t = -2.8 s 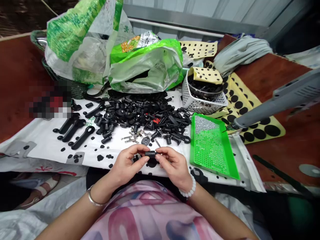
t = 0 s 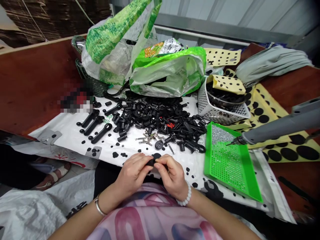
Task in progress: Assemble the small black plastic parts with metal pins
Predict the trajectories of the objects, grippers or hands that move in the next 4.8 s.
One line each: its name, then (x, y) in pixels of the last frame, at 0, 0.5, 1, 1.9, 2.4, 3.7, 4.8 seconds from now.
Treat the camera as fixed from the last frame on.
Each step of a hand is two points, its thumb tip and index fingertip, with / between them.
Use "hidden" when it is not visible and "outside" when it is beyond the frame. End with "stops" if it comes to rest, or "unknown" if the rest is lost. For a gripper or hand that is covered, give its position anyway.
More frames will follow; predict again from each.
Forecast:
black plastic cylinder: (151, 162) (152, 159) (154, 160) (152, 160) (151, 157) (147, 159) (127, 141)
left hand: (150, 166)/(155, 159) (150, 164)/(154, 156) (151, 164)/(156, 156) (149, 163)/(155, 156) (149, 160)/(153, 153) (145, 162)/(150, 157) (128, 143)/(127, 135)
right hand: (159, 164)/(157, 165) (161, 163)/(155, 162) (160, 163)/(158, 164) (156, 162)/(158, 167) (154, 156)/(157, 162) (154, 159)/(152, 161) (157, 161)/(153, 154)

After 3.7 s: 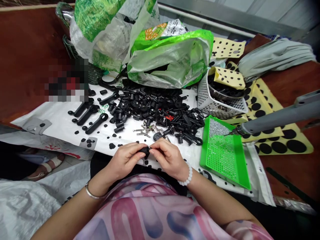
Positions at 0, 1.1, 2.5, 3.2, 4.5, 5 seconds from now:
black plastic cylinder: (145, 151) (124, 132) hidden hidden hidden (121, 129)
black plastic cylinder: hidden hidden hidden (164, 114) (140, 120) (130, 139)
left hand: (143, 153)/(148, 149) (125, 134)/(124, 126) (138, 132)/(138, 127) (136, 134)/(137, 129) (136, 134)/(136, 126) (132, 142)/(132, 134)
right hand: (153, 150)/(151, 153) (156, 153)/(151, 146) (169, 110)/(166, 110) (166, 118)/(166, 115) (139, 122)/(138, 114) (134, 121)/(132, 121)

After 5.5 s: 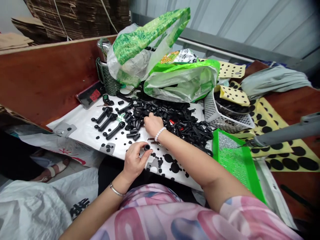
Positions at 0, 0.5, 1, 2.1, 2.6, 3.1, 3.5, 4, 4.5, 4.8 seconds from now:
black plastic cylinder: (146, 147) (149, 149) (154, 153) (162, 159) stops
small pin insert: hidden (157, 147) (158, 152) (166, 158) hidden hidden hidden hidden hidden hidden
left hand: (150, 150)/(148, 144) (155, 152)/(151, 146) (158, 156)/(154, 149) (160, 155)/(165, 154) (158, 159)/(164, 151) (158, 158)/(163, 149) (158, 157)/(163, 151) (160, 156)/(163, 155) (157, 162)/(166, 153) (158, 162)/(166, 151)
right hand: (148, 120)/(147, 122) (163, 146)/(159, 147) (165, 153)/(162, 147) (169, 163)/(166, 162) (166, 164)/(167, 169) (162, 160)/(164, 167) (162, 160)/(163, 167) (164, 164)/(163, 170) (164, 159)/(163, 169) (163, 158)/(162, 170)

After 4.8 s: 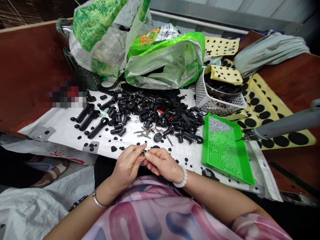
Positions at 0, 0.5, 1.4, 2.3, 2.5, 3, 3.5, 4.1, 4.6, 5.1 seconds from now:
left hand: (141, 156)/(148, 144) (138, 155)/(143, 142) (141, 157)/(142, 152) (139, 152)/(138, 147) (138, 153)/(138, 147) (140, 152)/(140, 148) (140, 157)/(141, 151) (141, 154)/(143, 148) stops
right hand: (144, 152)/(145, 164) (144, 148)/(147, 160) (148, 153)/(148, 158) (146, 151)/(144, 150) (146, 150)/(145, 153) (148, 152)/(143, 150) (149, 154)/(146, 154) (146, 154)/(143, 154) (146, 152)/(147, 156) (146, 154)/(147, 158)

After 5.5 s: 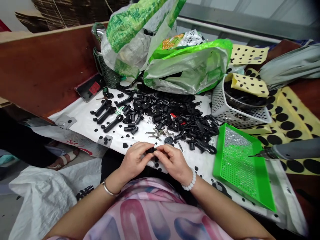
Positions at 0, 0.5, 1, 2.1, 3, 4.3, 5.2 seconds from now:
black plastic cylinder: (150, 151) (143, 139) (154, 147) (154, 151) (156, 155) (147, 159) (146, 149)
small pin insert: hidden (178, 136) (158, 145) hidden hidden hidden (151, 149)
left hand: (151, 153)/(154, 146) (144, 143)/(145, 134) (154, 152)/(157, 144) (154, 153)/(157, 147) (154, 157)/(159, 152) (144, 150)/(147, 148) (148, 153)/(149, 146)
right hand: (156, 152)/(156, 153) (181, 137)/(181, 136) (162, 147)/(156, 143) (159, 151)/(159, 156) (159, 153)/(162, 161) (151, 160)/(153, 168) (159, 148)/(159, 149)

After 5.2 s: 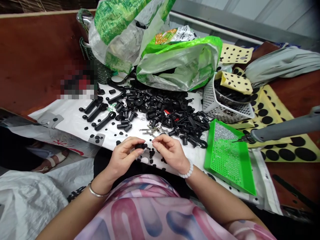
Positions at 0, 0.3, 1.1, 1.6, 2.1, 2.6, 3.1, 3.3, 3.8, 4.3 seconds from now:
black plastic cylinder: (141, 146) (142, 147) (143, 149) (145, 152) (145, 153) (148, 154) (148, 152) (148, 152) (146, 151) (145, 148)
left hand: (142, 149)/(144, 142) (143, 150)/(145, 143) (146, 152)/(148, 146) (143, 149)/(146, 150) (145, 150)/(147, 151) (146, 154)/(147, 152) (145, 153)/(147, 151) (145, 152)/(146, 150) (145, 151)/(146, 150) (142, 145)/(144, 141)
right hand: (153, 144)/(153, 145) (152, 147)/(149, 148) (152, 150)/(149, 152) (151, 155)/(147, 153) (150, 159)/(148, 157) (151, 158)/(152, 163) (149, 153)/(148, 162) (149, 155)/(149, 163) (148, 154)/(147, 163) (147, 152)/(147, 156)

